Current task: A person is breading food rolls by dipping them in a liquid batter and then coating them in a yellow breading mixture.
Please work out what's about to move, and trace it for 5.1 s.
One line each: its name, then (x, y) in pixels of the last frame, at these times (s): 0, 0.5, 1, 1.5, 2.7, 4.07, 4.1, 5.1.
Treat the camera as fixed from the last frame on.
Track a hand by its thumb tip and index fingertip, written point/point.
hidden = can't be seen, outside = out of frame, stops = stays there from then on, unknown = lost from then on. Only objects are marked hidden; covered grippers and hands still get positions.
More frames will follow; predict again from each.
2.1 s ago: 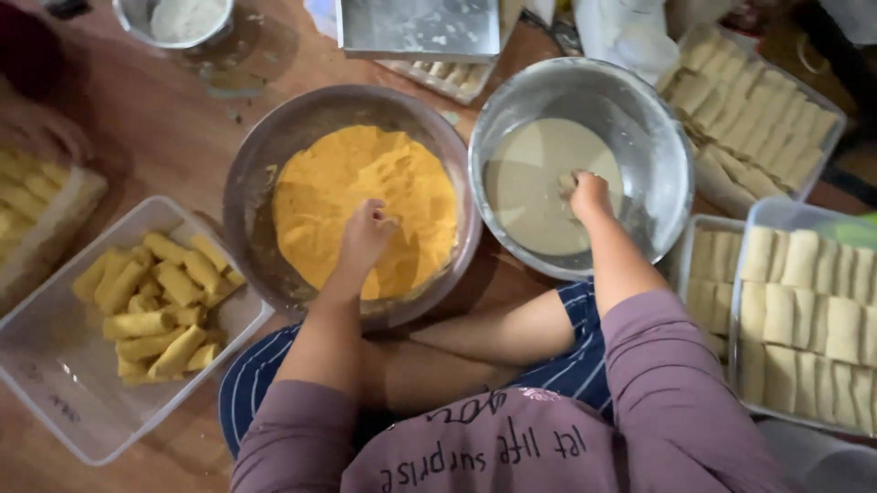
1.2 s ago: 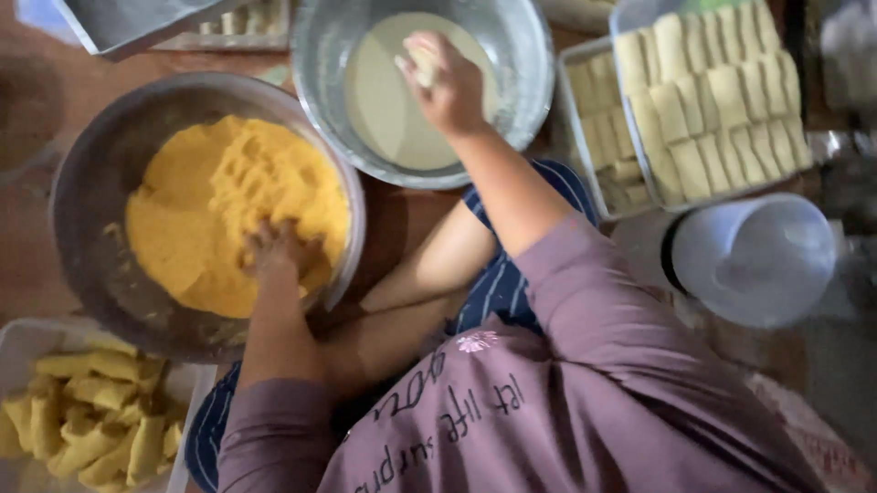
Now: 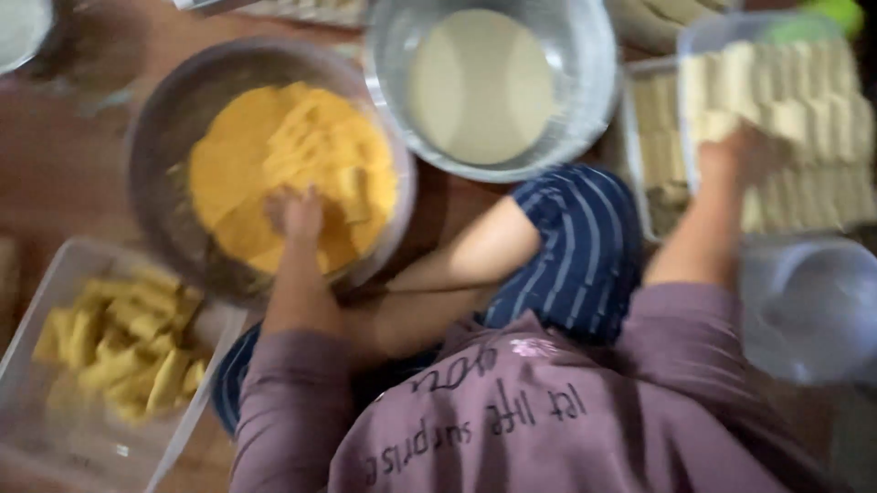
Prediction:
food roll: (354, 193) (362, 203) (348, 185) (309, 127) stops
food roll: (722, 127) (546, 46) (466, 100) (461, 84) (342, 202) (352, 216) (353, 214) (204, 125)
food roll: hidden hidden hidden hidden hidden (712, 46) (711, 46) (470, 88)
left hand: (307, 187)/(292, 191) (351, 224)/(350, 204) (361, 205)/(342, 186) (369, 208)/(352, 181) (341, 205)/(341, 205) (348, 198)/(359, 202) (349, 197)/(359, 203) (306, 174)/(286, 162)
right hand: (729, 138)/(745, 134) (554, 45)/(559, 28) (469, 98)/(476, 81) (464, 69)/(466, 67) (365, 144)/(359, 140) (703, 59)/(700, 46) (688, 63)/(691, 54) (463, 87)/(473, 85)

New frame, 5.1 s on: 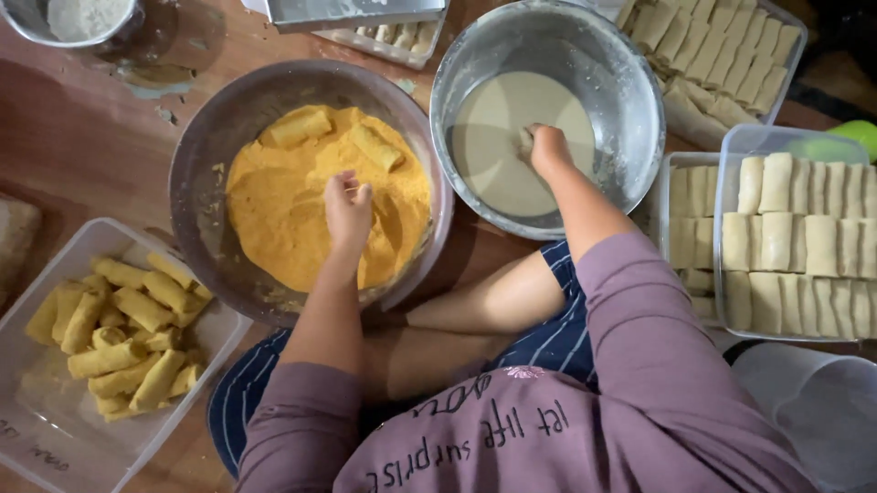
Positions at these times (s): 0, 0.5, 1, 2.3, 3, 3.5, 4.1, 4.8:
food roll: (528, 141) (525, 123) (409, 204) (385, 218) (319, 142) stops
food roll: hidden hidden hidden (777, 136) (529, 145) (534, 139) (418, 222) (398, 211)
left hand: (367, 188)/(352, 173) (368, 249)/(364, 228) (397, 195)/(391, 215) (385, 214)/(382, 218) (394, 197)/(384, 173) (388, 247)/(371, 244) (417, 233)/(408, 222) (357, 190)/(368, 187)
right hand: (523, 139)/(532, 139) (505, 131)/(511, 108) (422, 190)/(413, 188) (765, 134)/(780, 131) (530, 140)/(531, 135) (525, 113)/(519, 125) (499, 139)/(494, 136) (747, 171)/(781, 176)

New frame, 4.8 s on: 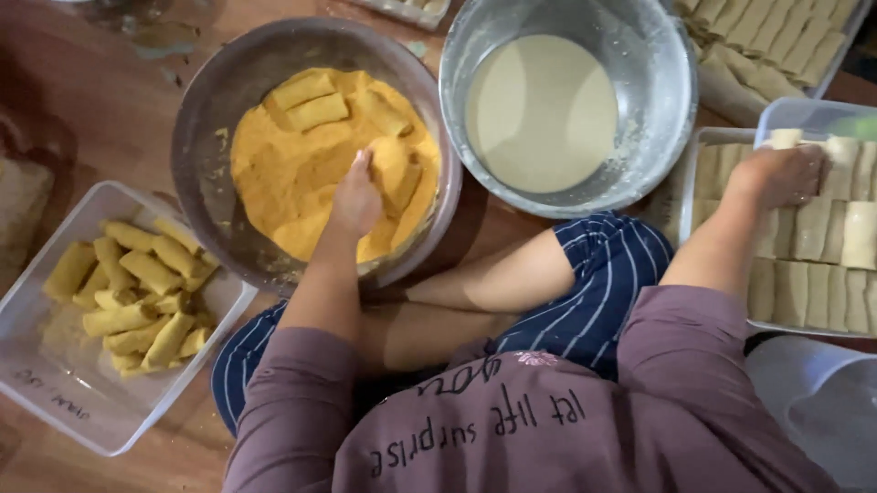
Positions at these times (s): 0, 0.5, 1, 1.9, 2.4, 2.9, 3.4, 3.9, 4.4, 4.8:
food roll: (403, 185) (407, 185) (354, 100) stops
food roll: (787, 142) (567, 112) (563, 102) (415, 205) (410, 192) (411, 197) (403, 199) (398, 100) stops
food roll: hidden hidden hidden hidden (772, 197) (729, 138) (557, 116) (555, 93) (457, 135) (409, 187)
left hand: (360, 162)/(372, 160) (413, 201)/(404, 191) (383, 141)/(352, 123) (401, 170)/(397, 192) (372, 166)/(348, 166) (405, 214)/(398, 198) (407, 207)/(400, 208) (413, 207)/(412, 193) (385, 228)/(384, 230) (416, 203)/(399, 191)
right hand: (777, 146)/(814, 152) (577, 122)/(578, 111) (550, 89)/(546, 87) (445, 162)/(436, 161) (775, 208)/(783, 201) (730, 139)/(741, 122) (560, 126)/(567, 109) (549, 81)/(544, 85) (466, 155)/(445, 115) (518, 109)/(513, 101)

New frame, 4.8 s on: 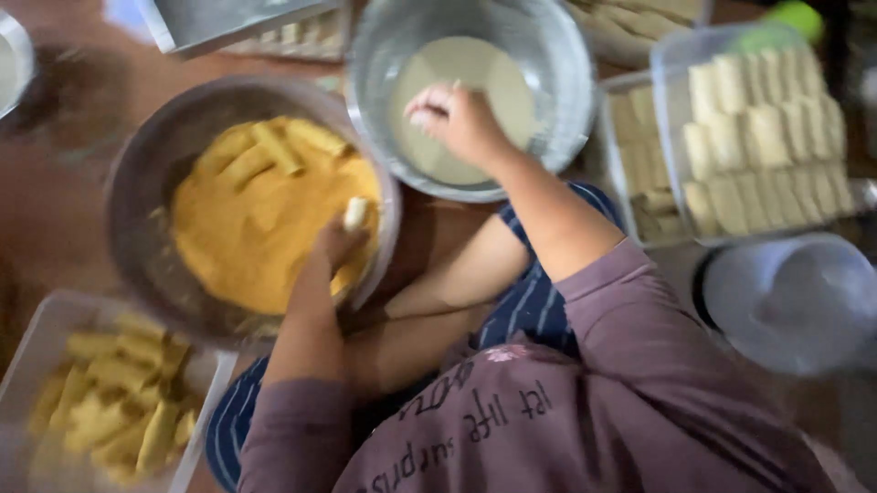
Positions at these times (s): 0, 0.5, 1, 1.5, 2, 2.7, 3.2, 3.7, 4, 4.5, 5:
translucent plastic measuring jug: (781, 301) (781, 301) (781, 301) (781, 301) (781, 301) (781, 301) (781, 301) (781, 301) (781, 301) (752, 272) (746, 237)
food roll: (355, 215) (361, 209) (364, 208) (297, 130) stops
food roll: hidden (743, 105) (631, 31) (474, 118) (458, 103) (358, 208) stops
left hand: (365, 229)/(346, 221) (317, 210)/(308, 206) (360, 230)/(345, 209) (286, 191)/(279, 192) (352, 235)/(338, 224) (368, 220)/(360, 215) (320, 200)/(309, 206) (317, 197)/(322, 196) (344, 198)/(343, 193) (334, 207)/(330, 204) (316, 223)/(311, 224)
right hand: (425, 121)/(419, 114) (717, 123)/(752, 112) (625, 27)/(633, 19) (468, 126)/(469, 110) (436, 91)/(434, 97) (386, 154)/(384, 151) (718, 142)/(746, 130) outside outside (856, 327)/(869, 281) (851, 229)/(876, 192)

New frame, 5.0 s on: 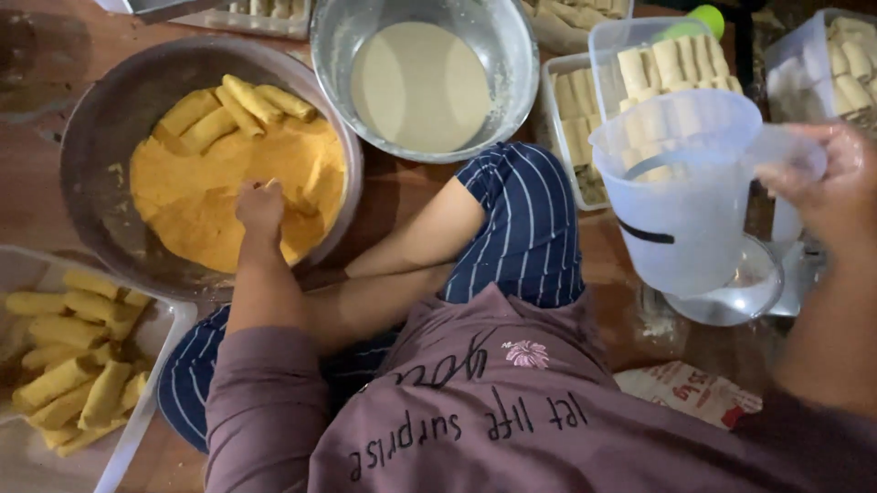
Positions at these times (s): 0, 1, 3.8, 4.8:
translucent plastic measuring jug: (681, 192) (585, 108) hidden hidden
food roll: (185, 114) (185, 114) (185, 114) (214, 137)
food roll: (208, 130) (208, 130) (208, 130) (236, 165)
food roll: (322, 182) (306, 184) outside hidden
left hand: (273, 185)/(269, 187) (311, 174)/(287, 173) outside (230, 133)/(193, 114)
right hand: (766, 177)/(786, 143) (573, 42)/(597, 4) (565, 134)/(569, 89) (403, 73)/(408, 58)

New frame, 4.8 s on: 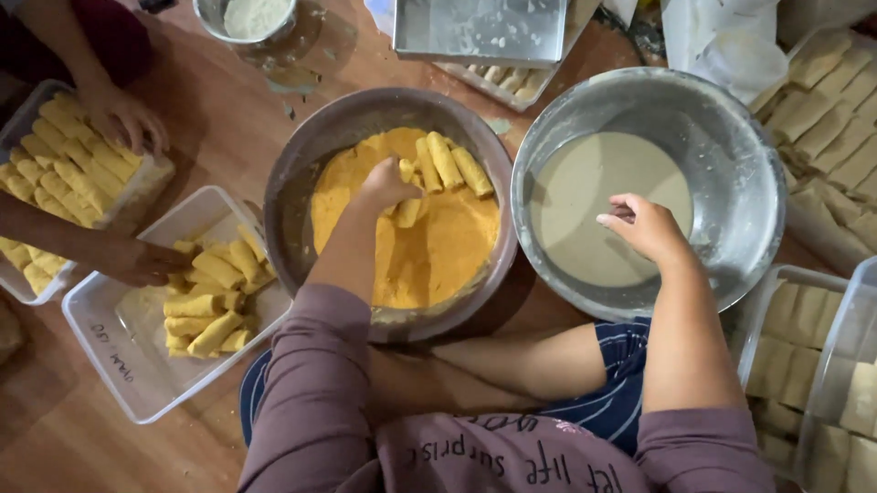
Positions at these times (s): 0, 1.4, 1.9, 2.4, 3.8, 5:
food roll: (428, 164) (428, 164) (418, 156) (407, 166) hidden hidden
food roll: (445, 160) (445, 160) (436, 160) (420, 177) hidden hidden
left hand: (425, 200)/(404, 170) (156, 240)/(135, 270) (448, 156)/(417, 163) (432, 195)/(407, 164) (295, 162)/(269, 141) (432, 229)/(421, 224)
right hand: (604, 222)/(614, 206) (603, 243)/(609, 229) (590, 239)/(594, 223) stops

